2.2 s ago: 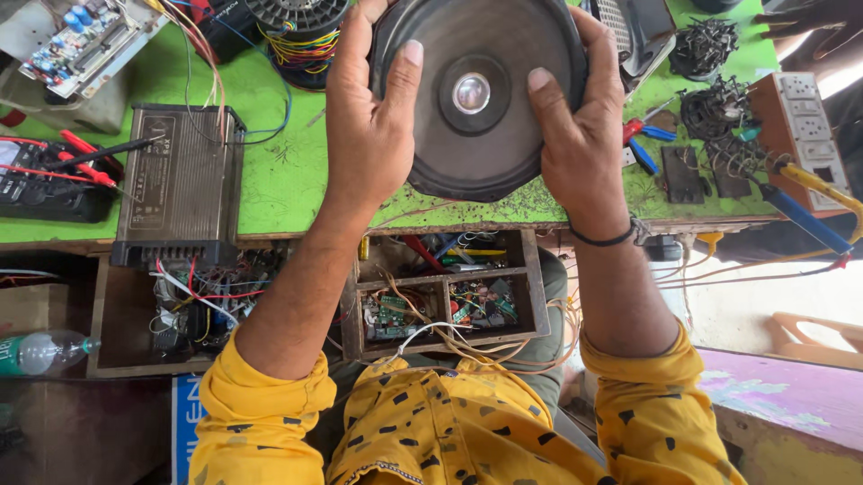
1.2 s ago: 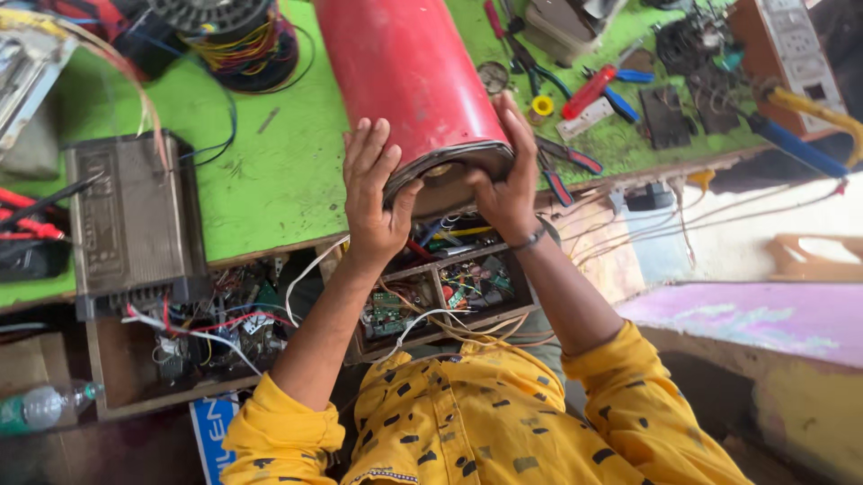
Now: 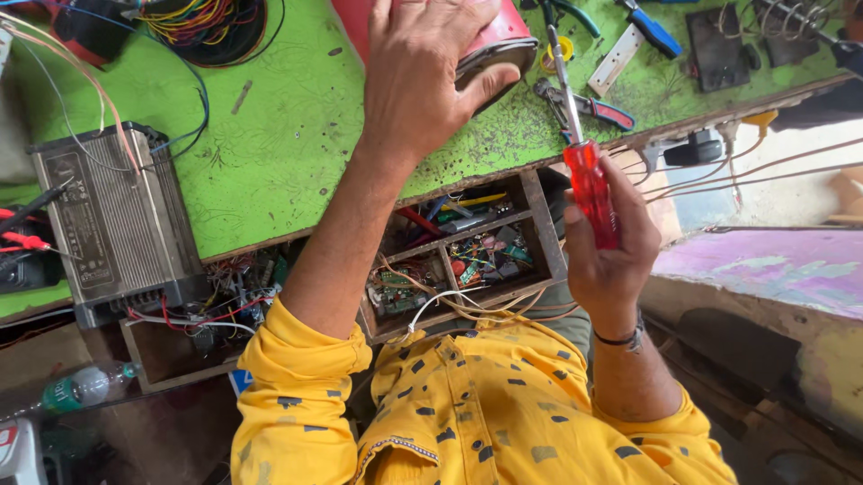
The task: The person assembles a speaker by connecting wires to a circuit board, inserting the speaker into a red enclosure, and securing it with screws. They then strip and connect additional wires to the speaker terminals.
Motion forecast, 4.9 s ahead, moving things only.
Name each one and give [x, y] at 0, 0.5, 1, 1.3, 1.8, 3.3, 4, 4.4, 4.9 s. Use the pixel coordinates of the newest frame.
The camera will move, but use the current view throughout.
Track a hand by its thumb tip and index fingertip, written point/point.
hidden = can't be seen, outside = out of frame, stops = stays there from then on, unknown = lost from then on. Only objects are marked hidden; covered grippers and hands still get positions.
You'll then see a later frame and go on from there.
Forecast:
red cylindrical speaker enclosure: [411, 24] [401, 23] outside outside outside outside outside [362, 10] [385, 8]
round black speaker: [494, 78] [491, 76] [500, 45] [498, 35] [483, 51] [448, 50] [491, 37] [491, 40] [453, 55]
red-handled screwdriver: [583, 164] [539, 163] [540, 126] [565, 122] [602, 114] [671, 216] [623, 161] [596, 141] [730, 182]
left hand: [516, 71]/outside [510, 67]/outside [513, 34]/outside [495, 10]/outside [479, 23]/outside [453, 16]/outside [493, 23]/outside [497, 23]/outside [596, 55]/[596, 57]
right hand: [579, 204]/[606, 164] [544, 211]/[564, 164] [558, 173]/[570, 112] [552, 165]/[545, 111] [562, 131]/[577, 70] [569, 139]/[589, 116] [615, 152]/[678, 117] [605, 153]/[621, 124] [723, 211]/[737, 201]

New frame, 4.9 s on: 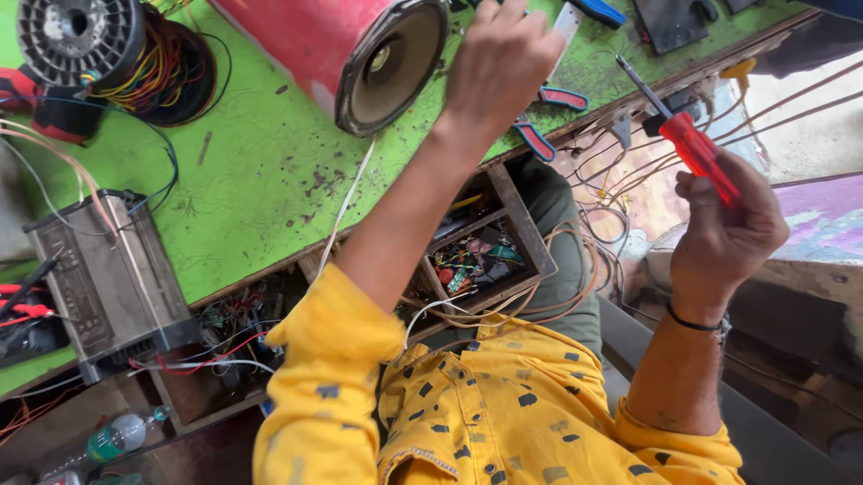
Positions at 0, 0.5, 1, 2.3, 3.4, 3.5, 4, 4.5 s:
red cylindrical speaker enclosure: [313, 34] [272, 33] [284, 63] [267, 41] [240, 23] [240, 26] [244, 37] [245, 40]
round black speaker: [391, 65] [409, 62] [342, 119] [350, 112] [386, 80] stops
red-handled screwdriver: [688, 140] [571, 135] [510, 152] [484, 115] [477, 82] [485, 81] [470, 84] [487, 85]
left hand: [535, 35]/[535, 38] [412, 42]/outside [325, 109]/[290, 65] [333, 105]/[309, 55] [392, 40]/[387, 22] [392, 38]/[388, 23] [403, 42]/[390, 20] [387, 22]/[386, 30]
right hand: [703, 173]/[716, 159] [594, 177]/[608, 154] [533, 191]/[544, 174] [517, 144]/[526, 108] [510, 109]/[535, 73] [532, 95]/[535, 80] [486, 104]/[514, 67] [527, 117]/[560, 70]

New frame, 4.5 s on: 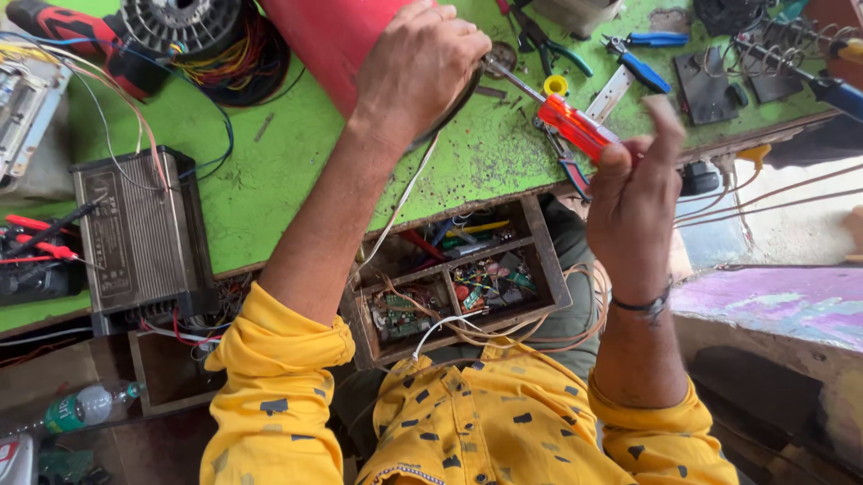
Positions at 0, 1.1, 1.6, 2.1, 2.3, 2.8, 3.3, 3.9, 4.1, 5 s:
red cylindrical speaker enclosure: [330, 38] hidden [362, 60] [323, 59] [356, 55] [358, 41] [331, 44] [319, 53] [321, 50] [327, 35]
round black speaker: [453, 100] hidden [416, 102] [420, 113] [428, 117] [431, 113] [430, 120] [426, 128] [427, 125] [440, 115]
red-handled screwdriver: [566, 120] [681, 157] [689, 209] [525, 174] [497, 129] [520, 90] [549, 100] [520, 172] [518, 167] [545, 139]
right hand: [600, 154]/[635, 119] [715, 191]/[698, 170] [689, 252]/[684, 220] [497, 190]/[500, 183] [467, 143]/[474, 133] [480, 104]/[493, 96] [513, 112]/[538, 101] [524, 204]/[542, 170] [521, 202]/[536, 169] [545, 199]/[564, 146]

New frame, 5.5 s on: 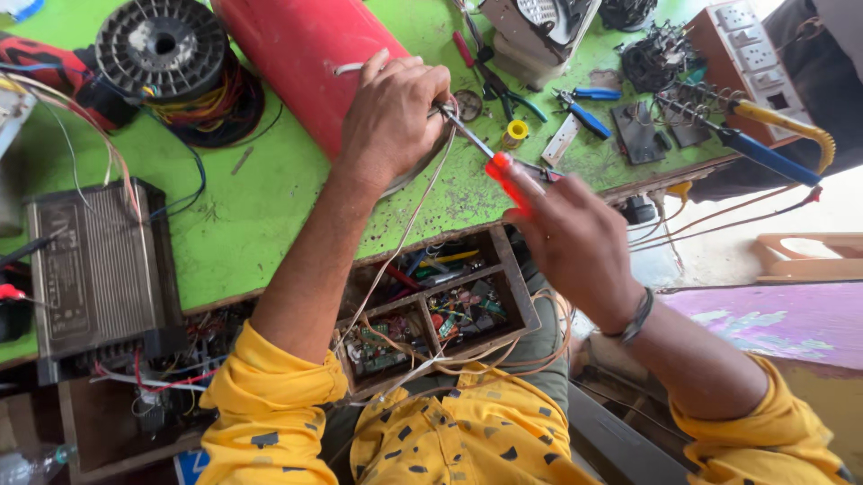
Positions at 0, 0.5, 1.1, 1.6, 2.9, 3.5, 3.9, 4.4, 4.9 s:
red cylindrical speaker enclosure: [310, 61] [324, 85] [324, 87] [326, 89] [310, 88] [329, 97] [345, 95] [350, 92] [359, 93]
round black speaker: [421, 148] [429, 146] [424, 145] [425, 146] [407, 158] [379, 160] [390, 156] [394, 168] [409, 175]
red-handled screwdriver: [506, 172] [524, 171] [523, 171] [531, 169] [550, 188] [691, 245] [499, 138] [513, 127] [523, 135]
left hand: [444, 108]/[437, 101] [452, 98]/[444, 97] [450, 101]/[447, 91] [452, 105]/[448, 87] [445, 123]/[441, 107] unknown
right hand: [518, 207]/[535, 160] [536, 192]/[529, 158] [537, 182]/[540, 151] [584, 173]/[563, 163] [565, 223]/[581, 207] [693, 278]/[710, 263] [472, 160]/[474, 139] [468, 148]/[482, 128] [484, 143]/[497, 131]

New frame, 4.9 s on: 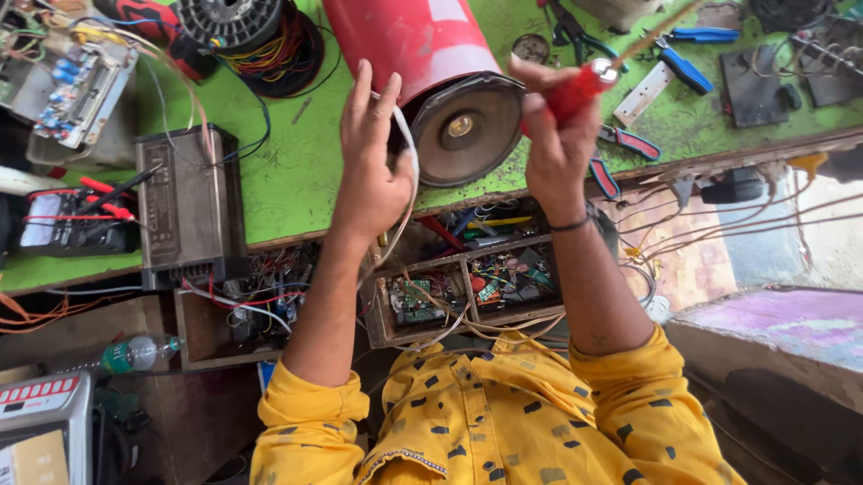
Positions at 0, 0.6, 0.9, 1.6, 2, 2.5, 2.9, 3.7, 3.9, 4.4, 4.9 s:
red cylindrical speaker enclosure: [411, 38] [384, 40] [379, 48] [406, 69] [412, 61] [407, 57] [404, 57] [400, 57] [402, 57] [393, 54] [394, 58]
round black speaker: [461, 129] [465, 133] [465, 132] [503, 116] [511, 110] [507, 110] [505, 111] [505, 112] [502, 115] [496, 113] [495, 113]
red-handled screwdriver: [583, 85] [553, 174] [549, 175] [572, 129] [569, 131] [549, 138] [572, 131] [578, 134] [566, 140] [731, 108] [692, 44]
left hand: [413, 149]/[401, 75] [491, 101]/[498, 64] [493, 99]/[498, 65] [530, 68]/[527, 49] [529, 57]/[522, 47] [523, 57]/[516, 47] [528, 62]/[517, 45] [527, 60]/[513, 46] [524, 50]/[525, 36] [523, 60]/[515, 50] [526, 56]/[513, 37]
right hand: [535, 94]/[552, 80] [566, 216]/[590, 190] [559, 215]/[583, 188] [619, 154]/[630, 131] [624, 159]/[633, 138] [595, 158]/[625, 139] [613, 161]/[652, 129] [615, 164]/[665, 140] [601, 167]/[628, 142] [713, 151]/[723, 129] [676, 50]/[686, 28]

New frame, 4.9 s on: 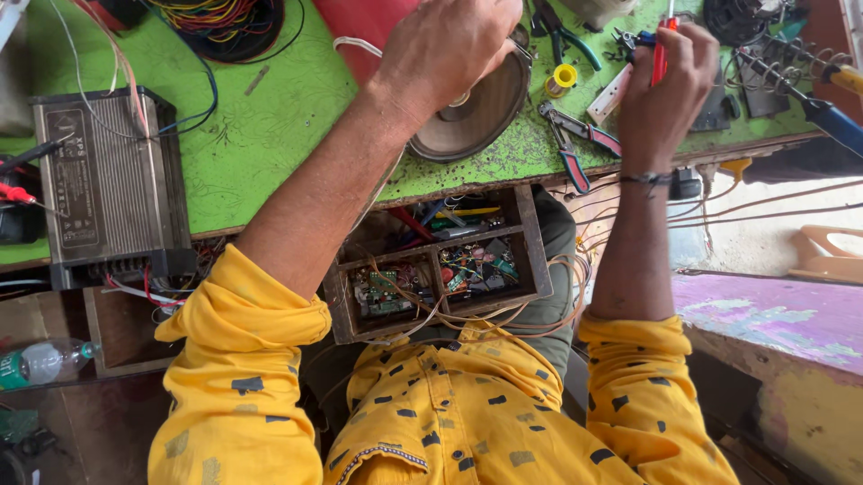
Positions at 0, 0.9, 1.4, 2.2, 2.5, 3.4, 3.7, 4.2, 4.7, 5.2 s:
red cylindrical speaker enclosure: [367, 30] [413, 16] [434, 24] [411, 44] [408, 57] stops
round black speaker: [467, 100] [441, 98] [443, 111] [525, 152] [510, 163] [460, 167] [459, 164] [461, 176] [456, 174] [455, 173]
left hand: [512, 44]/[500, 22] [461, 27]/[445, 9] [434, 60]/[433, 9] [420, 90]/[399, 21] [489, 192]/[436, 135] [422, 131]/[428, 124] [411, 128]/[412, 125] [430, 114]/[441, 89] [443, 101]/[446, 86] [434, 93]/[432, 81]
right hand: [642, 53]/[653, 32] [629, 26]/[634, 6] [507, 64]/[501, 80] [582, 82]/[557, 104] [560, 95]/[554, 117] [482, 115]/[482, 92] [508, 77]/[508, 73] [485, 99]/[487, 100] [476, 108]/[479, 98] [476, 105]/[476, 99]

